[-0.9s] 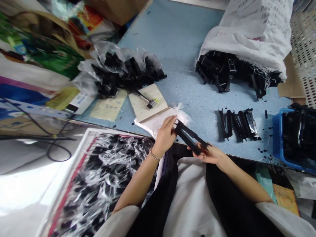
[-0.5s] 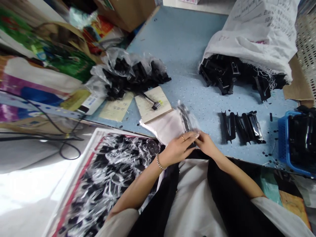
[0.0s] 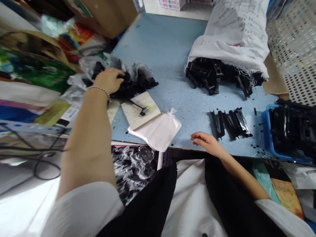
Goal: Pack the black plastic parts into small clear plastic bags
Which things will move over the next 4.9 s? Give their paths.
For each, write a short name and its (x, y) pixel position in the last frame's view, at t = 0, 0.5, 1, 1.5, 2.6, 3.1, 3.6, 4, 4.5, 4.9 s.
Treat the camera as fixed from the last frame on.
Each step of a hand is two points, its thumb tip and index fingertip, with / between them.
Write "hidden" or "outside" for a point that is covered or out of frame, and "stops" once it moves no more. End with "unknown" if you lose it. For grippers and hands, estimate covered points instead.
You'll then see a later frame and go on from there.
black plastic part: (217, 124) (214, 124) (187, 134) (179, 138) (156, 105) (110, 73) hidden hidden hidden hidden
black plastic part: (231, 124) (231, 124) (231, 124) (231, 124) (231, 124) (231, 124) (225, 122) (213, 127) (196, 127) (173, 137)
small clear plastic bag: hidden (166, 127) (163, 132) (162, 133) (151, 102) (109, 66) hidden hidden hidden hidden
left hand: (133, 72)/(126, 77) (172, 136)/(171, 137) (166, 131)/(157, 131) (153, 130)/(159, 132) (159, 104)/(159, 99) (125, 75)/(125, 79) (159, 113)/(159, 110) (165, 132)/(162, 135) (161, 128)/(157, 128) (158, 134)/(165, 122)
right hand: (194, 140)/(190, 137) (218, 118)/(211, 118) (196, 138)/(196, 141) (183, 145)/(189, 147) (187, 124)/(181, 116) (202, 134)/(199, 133) (223, 125)/(222, 115) (217, 131)/(211, 122) (200, 133)/(196, 131) (180, 140)/(177, 138)

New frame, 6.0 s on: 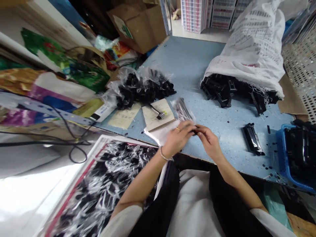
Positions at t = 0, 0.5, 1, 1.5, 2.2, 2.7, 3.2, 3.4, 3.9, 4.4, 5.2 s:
black plastic part: (185, 117) (141, 84) hidden hidden hidden hidden hidden hidden hidden hidden hidden
black plastic part: (253, 140) (253, 140) (233, 134) (230, 133) (233, 130) (187, 148) (194, 136) (193, 133) (142, 78) hidden hidden
small clear plastic bag: (183, 113) (140, 80) hidden hidden hidden hidden hidden hidden hidden hidden hidden
small clear plastic bag: hidden (175, 137) (177, 137) (180, 136) (178, 135) (175, 137) (193, 133) (192, 131) (141, 73) hidden hidden
left hand: (189, 130)/(194, 126) (151, 87)/(148, 84) unknown
right hand: (199, 134)/(196, 134) (217, 140)/(213, 138) (234, 142)/(223, 138) (230, 138)/(236, 136) (229, 139)/(233, 135) (190, 157)/(186, 157) (198, 143)/(195, 144) (193, 151)/(193, 143) (200, 144)/(198, 142) (217, 124)/(217, 119) (241, 116)/(239, 110)

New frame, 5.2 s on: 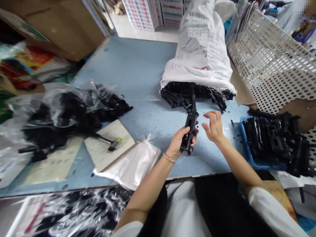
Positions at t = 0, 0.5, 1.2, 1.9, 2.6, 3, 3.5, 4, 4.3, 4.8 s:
black plastic part: (189, 132) (193, 137) (304, 150) hidden hidden hidden hidden hidden hidden hidden
black plastic part: hidden hidden hidden (193, 98) (189, 143) (183, 139) (177, 133) (179, 134) (178, 138) (181, 143)
left hand: (190, 127)/(196, 128) (194, 136)/(194, 130) (202, 148)/(201, 140) (198, 144)/(197, 138) (196, 135)/(192, 135) (189, 130)/(188, 129) (187, 127)/(179, 125) (186, 125)/(181, 125) (185, 122)/(182, 126) (188, 126)/(185, 129)
right hand: (202, 126)/(200, 119) (195, 145)/(194, 132) (293, 143)/(302, 139) (193, 99)/(193, 101) (193, 122)/(194, 126) (189, 155)/(189, 155) (186, 144)/(188, 154) (185, 144)/(191, 157) (183, 156)/(191, 154) (186, 158)/(191, 153)

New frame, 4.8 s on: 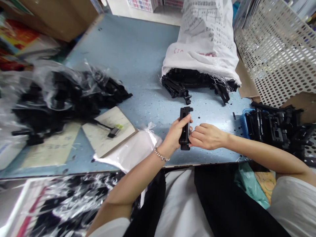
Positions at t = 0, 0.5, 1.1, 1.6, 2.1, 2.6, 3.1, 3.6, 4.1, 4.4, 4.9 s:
black plastic part: (185, 128) (194, 143) (190, 141) stops
black plastic part: (173, 88) (171, 85) (183, 130) (178, 126) (188, 144) stops
black plastic part: hidden hidden (181, 91) (181, 91) (182, 93) (181, 132) (164, 127) (195, 139) stops
black plastic part: hidden hidden hidden hidden (168, 87) (168, 87) (168, 87) (171, 97) (176, 131) (171, 132) (165, 136)
left hand: (192, 113)/(188, 117) (193, 134)/(190, 128) (187, 119)/(189, 125) (180, 118)/(176, 121) (181, 124)/(175, 115) (185, 121)/(188, 127) (167, 121)/(164, 119) (172, 124)/(168, 116) (169, 117)/(181, 119) (161, 110)/(172, 116) (169, 122)/(167, 125)
right hand: (189, 146)/(193, 141) (176, 91)/(176, 82) (181, 112)/(186, 111) (179, 137)/(185, 136) (186, 105)/(187, 96) (181, 114)/(186, 112) (172, 126)/(176, 128) (180, 107)/(179, 108) (184, 120)/(187, 119) (181, 128)/(183, 130) (188, 98)/(185, 95)

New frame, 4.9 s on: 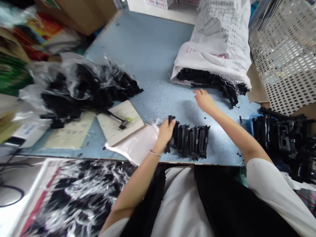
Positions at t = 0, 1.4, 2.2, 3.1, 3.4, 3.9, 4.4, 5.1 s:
black plastic part: (203, 142) (203, 142) (219, 134) (216, 140) stops
black plastic part: (194, 142) (194, 142) (210, 135) (201, 144) stops
black plastic part: (170, 133) (190, 139) stops
black plastic part: hidden (178, 120) (181, 136) (180, 132) (156, 137) (171, 131) (161, 147) (41, 80)
small clear plastic bag: hidden hidden (146, 145) (150, 143) (143, 151) (147, 147) (149, 144) (38, 73)
left hand: (175, 120)/(173, 123) (175, 109)/(185, 113) (178, 129)/(178, 125) (149, 145)/(148, 148) (144, 144)/(142, 145) (140, 148)/(145, 146) (148, 160)/(153, 144) (56, 81)/(50, 76)
right hand: (196, 98)/(193, 95) (184, 130)/(187, 128) (210, 131)/(211, 121) (187, 145)/(184, 141) (161, 141)/(157, 146) (175, 138)/(170, 142) (166, 146)/(158, 156) (166, 162)/(163, 161)

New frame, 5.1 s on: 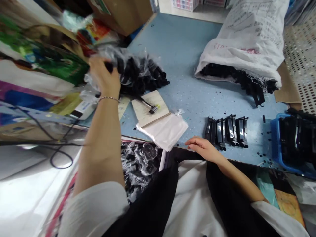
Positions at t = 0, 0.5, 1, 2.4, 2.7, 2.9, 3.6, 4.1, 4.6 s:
black plastic part: (221, 133) (221, 133) (221, 133) (221, 133) (221, 133) (221, 132) (203, 126) (190, 140) (188, 126)
black plastic part: (211, 130) (207, 130) (195, 126) (154, 80) (131, 71) (119, 66) hidden hidden hidden
small clear plastic bag: (169, 131) (174, 130) (173, 130) (149, 76) (126, 66) (116, 61) hidden hidden hidden
small clear plastic bag: hidden hidden hidden (169, 131) (169, 131) (169, 131) (172, 131) (175, 128) (186, 123)
left hand: (115, 67)/(111, 64) (170, 126)/(168, 123) (175, 132)/(173, 134) (163, 100)/(163, 93) unknown
right hand: (190, 146)/(186, 145) (204, 140)/(202, 131) (196, 135)/(193, 133) (193, 135)/(190, 126) (200, 141)/(196, 141) (219, 134)/(216, 133) (210, 128)/(207, 126) (192, 145)/(192, 149) (190, 136)/(190, 137)

